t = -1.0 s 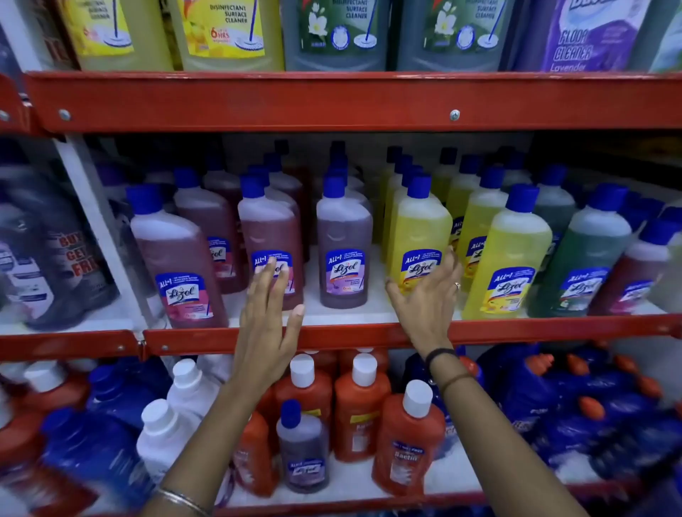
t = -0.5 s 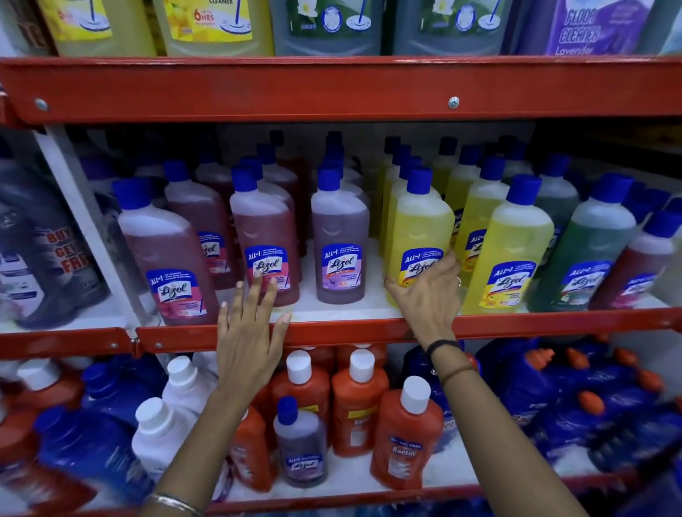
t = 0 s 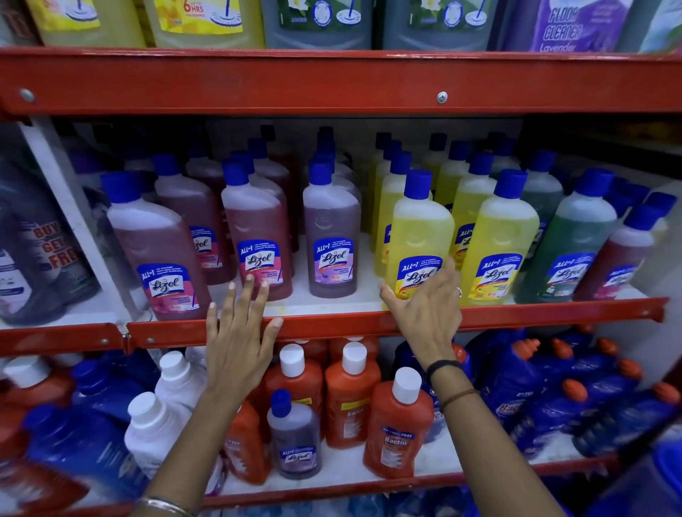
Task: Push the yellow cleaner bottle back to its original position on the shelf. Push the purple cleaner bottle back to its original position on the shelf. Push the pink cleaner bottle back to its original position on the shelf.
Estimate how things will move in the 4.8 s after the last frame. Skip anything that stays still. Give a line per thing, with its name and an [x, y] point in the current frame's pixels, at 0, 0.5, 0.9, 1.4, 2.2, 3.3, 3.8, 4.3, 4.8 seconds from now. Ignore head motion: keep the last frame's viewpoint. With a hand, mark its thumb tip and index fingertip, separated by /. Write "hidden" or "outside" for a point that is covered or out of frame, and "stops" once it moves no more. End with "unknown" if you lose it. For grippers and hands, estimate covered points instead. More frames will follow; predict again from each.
purple Lizol cleaner bottle: [331, 236] [331, 236] [333, 230] [337, 246] stops
pink Lizol cleaner bottle: [257, 237] [257, 237] [257, 237] [257, 237] [257, 230] [252, 251] stops
left hand: [277, 314]/[264, 284] [273, 324]/[258, 288] [275, 323]/[261, 290] [272, 326]/[258, 292] [227, 357]/[213, 315] [229, 346]/[219, 306] [207, 294]/[219, 265] [279, 296]/[288, 271] [304, 285]/[309, 258]
right hand: [383, 282]/[450, 257] [309, 283]/[364, 251] [306, 272]/[362, 250] [307, 289]/[368, 266] [231, 270]/[296, 242] [238, 291]/[284, 270] [284, 299]/[285, 282] [362, 291]/[366, 264] [367, 289]/[363, 266]

